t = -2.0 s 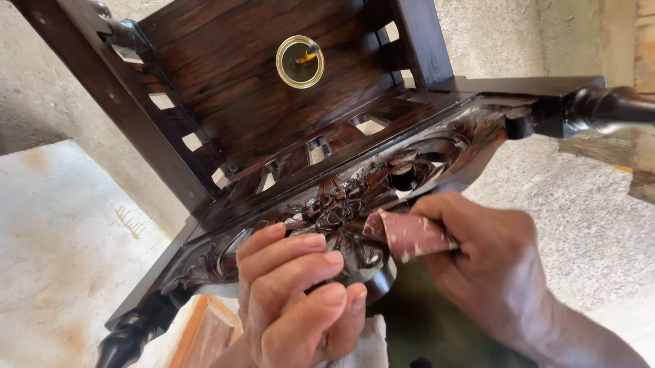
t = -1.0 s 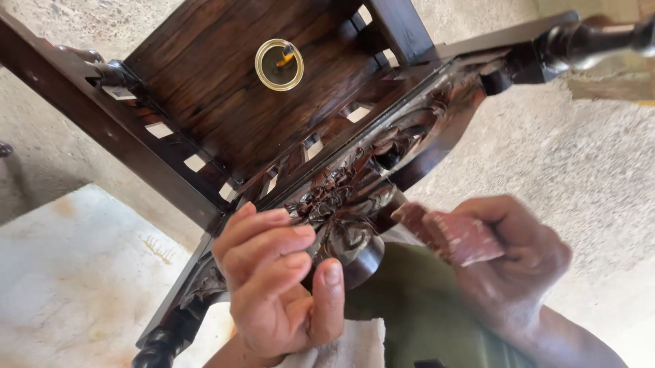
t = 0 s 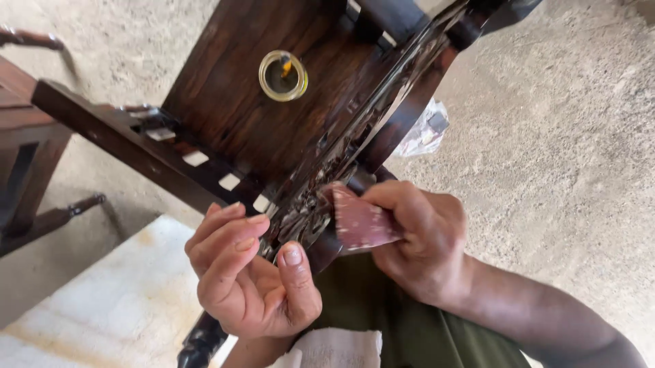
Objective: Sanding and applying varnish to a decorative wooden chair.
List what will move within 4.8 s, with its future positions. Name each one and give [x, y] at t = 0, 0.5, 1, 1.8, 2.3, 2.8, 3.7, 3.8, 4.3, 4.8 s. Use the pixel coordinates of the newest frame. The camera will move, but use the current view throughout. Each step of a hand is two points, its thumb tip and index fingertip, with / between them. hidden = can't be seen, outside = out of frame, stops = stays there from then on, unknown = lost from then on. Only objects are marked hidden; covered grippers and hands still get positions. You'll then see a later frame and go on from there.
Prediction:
folded reddish sandpaper: [360, 220] [349, 212] [432, 199] [332, 217] [363, 219] [345, 213] [448, 167] [432, 170] [375, 168] [408, 189]
left hand: [290, 237]/[245, 236] [287, 241]/[243, 239] [282, 233]/[256, 223] [282, 236]/[256, 235] [279, 244]/[251, 243] [282, 244]/[249, 241] [302, 242]/[278, 237] [312, 237]/[286, 235] stops
right hand: [355, 213]/[371, 203] [360, 214]/[366, 201] [423, 198]/[429, 186] [347, 217]/[343, 199] [355, 210]/[362, 203] [340, 206]/[348, 200] [432, 160]/[440, 158] [420, 164]/[430, 155] [375, 177]/[388, 146] [398, 183]/[412, 165]

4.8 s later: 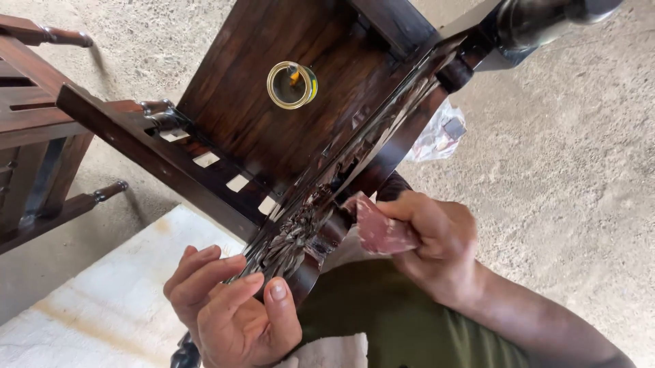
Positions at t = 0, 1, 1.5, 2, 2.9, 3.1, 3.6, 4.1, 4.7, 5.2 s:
folded reddish sandpaper: [381, 227] [335, 199] [351, 198] [364, 197] [362, 221] [344, 220] [366, 233] [364, 224] [361, 225] [345, 220]
right hand: [373, 219]/[386, 205] [350, 207]/[349, 200] unknown

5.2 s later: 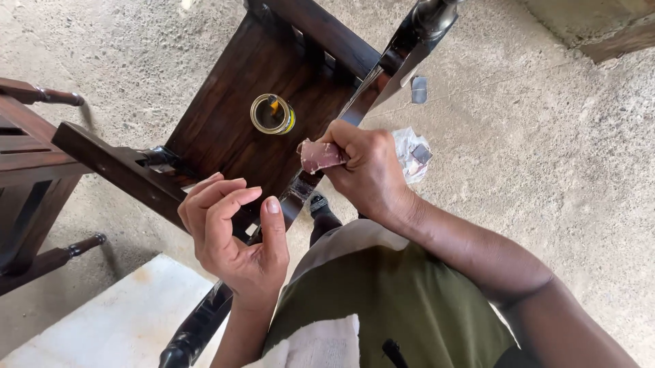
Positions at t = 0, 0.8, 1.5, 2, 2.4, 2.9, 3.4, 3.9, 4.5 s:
folded reddish sandpaper: [320, 155] [330, 161] [430, 176] hidden hidden hidden hidden hidden hidden
open green and yellow varnish can: [272, 114] [272, 114] [272, 114] [272, 114] [272, 114] [272, 114] [272, 114] [272, 114] [152, 83]
left hand: [271, 199]/[255, 194] [271, 199]/[255, 194] [261, 195]/[251, 190] [260, 193]/[251, 191] [253, 186]/[240, 183] [245, 205]/[217, 204] [227, 213]/[205, 209] [214, 208]/[203, 214] [221, 219]/[160, 224]
right hand: [317, 157]/[328, 157] [320, 155]/[334, 163] [426, 177]/[437, 177] [406, 145]/[417, 121] [360, 204]/[342, 167] [258, 98]/[246, 62] [265, 104]/[242, 86] [283, 130]/[237, 120] [180, 109]/[68, 50]

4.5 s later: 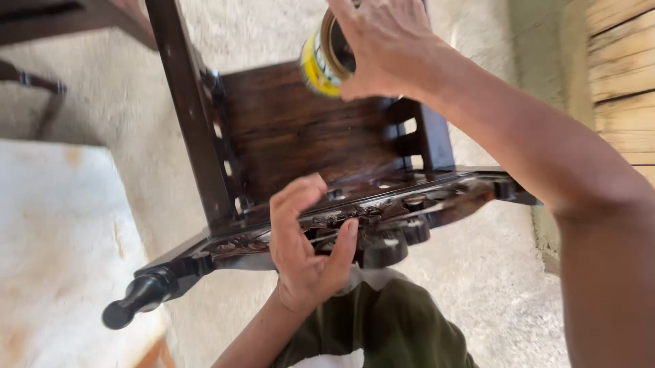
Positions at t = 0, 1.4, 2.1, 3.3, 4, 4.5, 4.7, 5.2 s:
open green and yellow varnish can: [334, 56] outside outside outside outside outside outside outside
paintbrush with orange and black handle: hidden [328, 309] [342, 301] [297, 305] [316, 339] [326, 289] [337, 289] [365, 294]
left hand: [352, 221]/[317, 191] outside outside outside outside outside outside outside
right hand: [359, 102]/outside outside outside outside outside outside outside outside

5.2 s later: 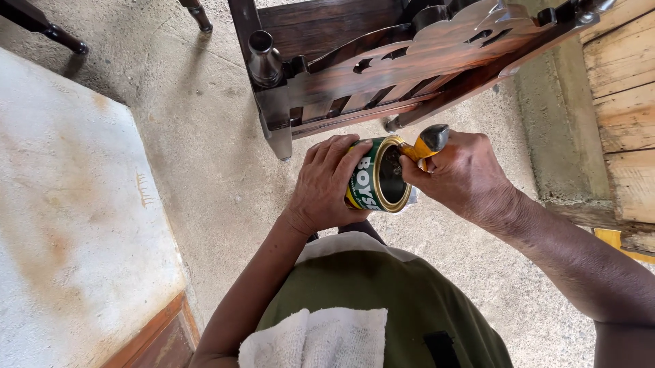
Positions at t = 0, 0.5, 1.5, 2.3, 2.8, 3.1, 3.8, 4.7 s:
open green and yellow varnish can: [380, 175] [366, 161] [425, 122] [348, 127] [354, 130] [372, 121] [379, 113] [372, 117]
paintbrush with orange and black handle: [418, 150] [459, 142] [501, 113] [605, 73] outside [599, 12] [596, 36] [609, 11]
left hand: [371, 206]/[366, 142] [362, 198]/[345, 129] [419, 154]/[410, 86] [363, 172]/[328, 97] [376, 168]/[328, 101] [393, 159]/[347, 91] [404, 149]/[355, 88] [397, 152]/[351, 94]
right hand: [405, 162]/[417, 158] [431, 147]/[439, 138] [485, 116]/[475, 112] [589, 60]/[585, 61] outside outside [570, 21]/[576, 23] [572, 17]/[579, 9]

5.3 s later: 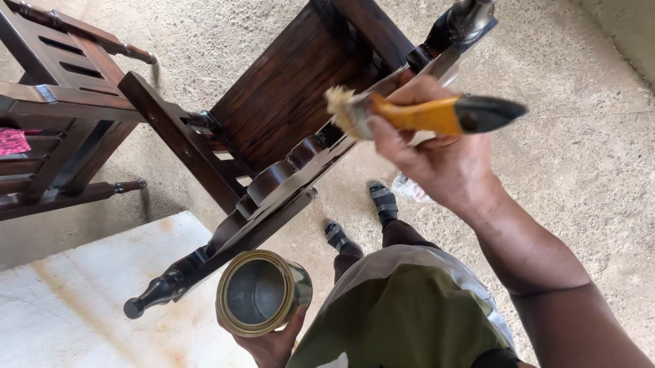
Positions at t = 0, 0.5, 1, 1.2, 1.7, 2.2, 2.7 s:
open green and yellow varnish can: [261, 292] [263, 291] [266, 294] [266, 294] [241, 317] [203, 338] [144, 340]
paintbrush with orange and black handle: [420, 114] [369, 161] [439, 176] [438, 185] [385, 214] [279, 276] [217, 260]
left hand: [304, 306]/[229, 291] [305, 305]/[231, 292] [308, 306]/[234, 295] [306, 307]/[232, 295] [283, 332]/[201, 317] [238, 354]/[167, 330] [184, 349]/[106, 341]
right hand: [364, 125]/[372, 117] [342, 169]/[352, 166] [389, 194]/[392, 188] [397, 189]/[408, 174] [348, 198]/[368, 193] [239, 276]/[258, 265] [209, 254]/[225, 257]

